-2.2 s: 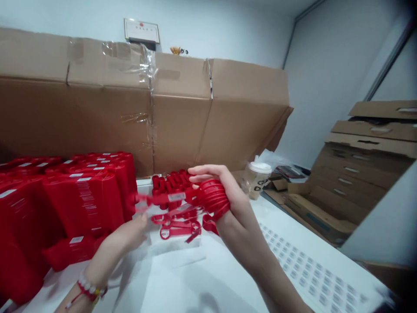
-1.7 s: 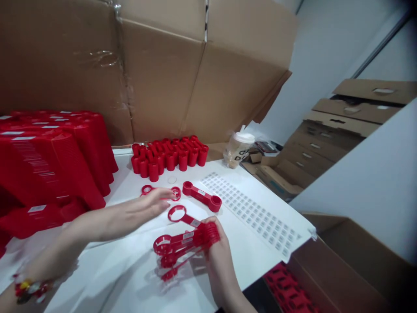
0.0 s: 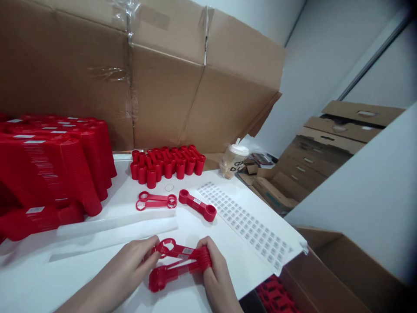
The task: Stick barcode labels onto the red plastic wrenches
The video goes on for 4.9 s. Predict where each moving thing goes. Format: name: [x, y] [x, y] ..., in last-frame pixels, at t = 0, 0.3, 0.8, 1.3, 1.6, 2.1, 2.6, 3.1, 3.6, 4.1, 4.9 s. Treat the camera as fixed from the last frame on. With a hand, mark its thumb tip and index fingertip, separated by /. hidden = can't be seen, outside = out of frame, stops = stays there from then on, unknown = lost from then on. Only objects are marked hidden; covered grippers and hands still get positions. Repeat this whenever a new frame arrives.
bunch of labeled red wrenches: [179, 263] [179, 265] [180, 267] [180, 268] [179, 270] [179, 269] [179, 269] [178, 272] [178, 269] [179, 271] [178, 274]
left hand: [162, 247]/[156, 262] [161, 260]/[154, 269] [153, 273]/[158, 272] [151, 275]/[151, 273] [152, 276]/[151, 276] [163, 252]/[146, 276] [157, 254]/[138, 277] [159, 253]/[139, 275] [156, 260]/[145, 279] [154, 271]/[140, 289] [151, 273]/[153, 269]

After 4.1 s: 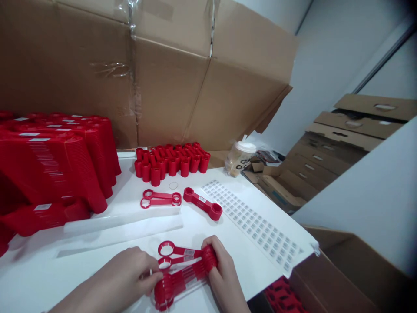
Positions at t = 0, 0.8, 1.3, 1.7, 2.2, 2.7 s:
left hand: [160, 270]/[146, 288] [157, 273]/[159, 269] [166, 262]/[161, 275] [168, 289]/[176, 270] [163, 282]/[172, 275] [162, 288]/[172, 284]
right hand: [209, 258]/[203, 253] [211, 260]/[204, 255] [210, 259]/[203, 254] [209, 262]/[205, 260] [218, 272]/[199, 258] [213, 293]/[197, 254]

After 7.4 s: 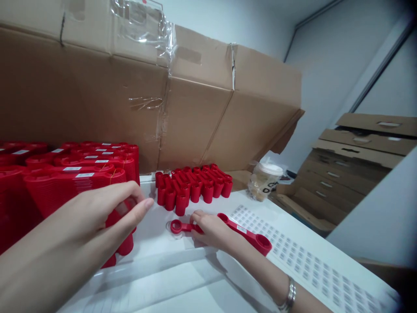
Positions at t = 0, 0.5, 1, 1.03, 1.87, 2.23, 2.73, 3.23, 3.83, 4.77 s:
small stack of red wrenches: [189, 228] [188, 226] [189, 228] [188, 229] [207, 221] [275, 180] [250, 192] [230, 194] [210, 201] [204, 184]
narrow strip of barcode labels: [156, 274] [156, 274] [156, 274] [156, 274] [156, 274] [157, 267] [174, 228] [212, 225] [216, 235] [213, 228]
right hand: [195, 232]/[194, 229] [191, 228]/[190, 227] [194, 234]/[191, 228] [194, 233]/[191, 228] [235, 219]/[238, 229] [302, 180]/[296, 198] [279, 187]/[274, 209] [254, 192]/[250, 211] [235, 208]/[230, 207] [231, 178]/[227, 190]

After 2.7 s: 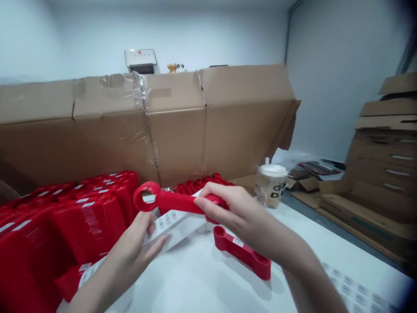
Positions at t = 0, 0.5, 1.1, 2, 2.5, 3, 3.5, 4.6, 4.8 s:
small stack of red wrenches: [179, 203] [163, 207] [153, 213] [150, 200] [156, 193] [155, 193] [146, 198] [148, 202] [148, 202]
narrow strip of barcode labels: [153, 241] [175, 235] [173, 242] [172, 237] [175, 234] [173, 233] [168, 234] [166, 236] [166, 236]
barcode label: hidden hidden hidden hidden [164, 208] [162, 207] [154, 212] stops
barcode label: hidden hidden hidden hidden [162, 218] [161, 217] [151, 223] hidden hidden
left hand: [160, 231]/[152, 238] [170, 231]/[174, 203] [157, 205]/[162, 213] [163, 218]/[166, 214] unknown
right hand: [196, 196]/[207, 215] [179, 203]/[186, 218] [161, 217]/[175, 216] [168, 194]/[174, 202] [174, 186]/[176, 190] [173, 187]/[175, 192] [165, 195]/[168, 198] [162, 201]/[167, 204] [162, 199]/[166, 204]

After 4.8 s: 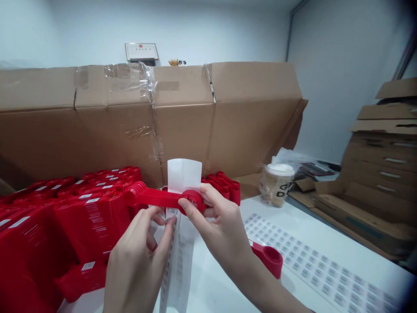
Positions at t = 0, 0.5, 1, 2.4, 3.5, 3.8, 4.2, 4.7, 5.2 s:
small stack of red wrenches: [164, 199] [165, 201] [161, 201] [160, 201] [155, 206] [167, 194] [162, 202] [169, 191] [160, 208]
barcode label: [171, 211] [171, 214] [171, 212] [171, 213] hidden hidden hidden [174, 219] [156, 209]
barcode label: hidden hidden hidden hidden hidden hidden hidden [176, 237] [157, 265]
left hand: [173, 220]/[165, 214] [172, 220]/[167, 220] [172, 220]/[165, 225] [171, 220]/[165, 222] [174, 212]/[162, 229] [172, 212]/[163, 207] [170, 215]/[167, 216] [169, 218]/[163, 226] [155, 205]/[148, 214]
right hand: [181, 197]/[184, 201] [181, 201]/[184, 203] [182, 195]/[184, 200] [183, 191]/[185, 199] [179, 199]/[181, 198] [189, 190]/[190, 190] [182, 198]/[185, 198] [191, 184]/[193, 187] [179, 195]/[181, 197]

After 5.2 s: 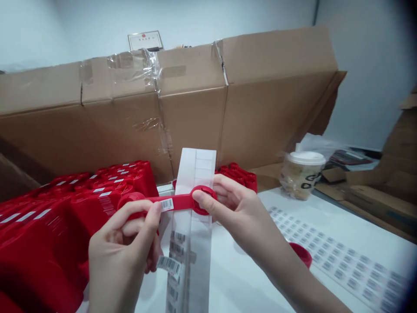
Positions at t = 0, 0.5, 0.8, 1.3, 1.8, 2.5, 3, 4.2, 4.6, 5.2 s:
small stack of red wrenches: [171, 203] [170, 205] [171, 205] [171, 204] [175, 200] [163, 206] [172, 210] [192, 217] [192, 214] [188, 219]
narrow strip of barcode labels: [193, 235] [194, 235] [194, 235] [194, 234] [190, 236] [185, 229] [200, 239] [230, 244] [229, 248] [215, 250]
barcode label: [167, 204] [167, 206] [168, 206] [168, 205] [171, 200] [163, 207] [173, 211] hidden hidden hidden
barcode label: [169, 265] [161, 273] [163, 269] [163, 265] [166, 236] [131, 185] [130, 189] [131, 184] [195, 235] [184, 219]
left hand: [164, 201]/[158, 209] [163, 204]/[156, 210] [167, 203]/[159, 210] [169, 203]/[159, 210] [172, 195]/[150, 213] [157, 196]/[117, 192] [156, 202]/[112, 193] [155, 209]/[122, 185] [190, 223]/[179, 224] [180, 211]/[170, 214]
right hand: [191, 190]/[193, 192] [192, 192]/[192, 192] [192, 192]/[195, 193] [193, 199]/[199, 199] [187, 192]/[192, 193] [189, 193]/[193, 197] [205, 197]/[205, 207] [227, 198]/[224, 205] [227, 199]/[217, 205] [219, 209]/[214, 217]

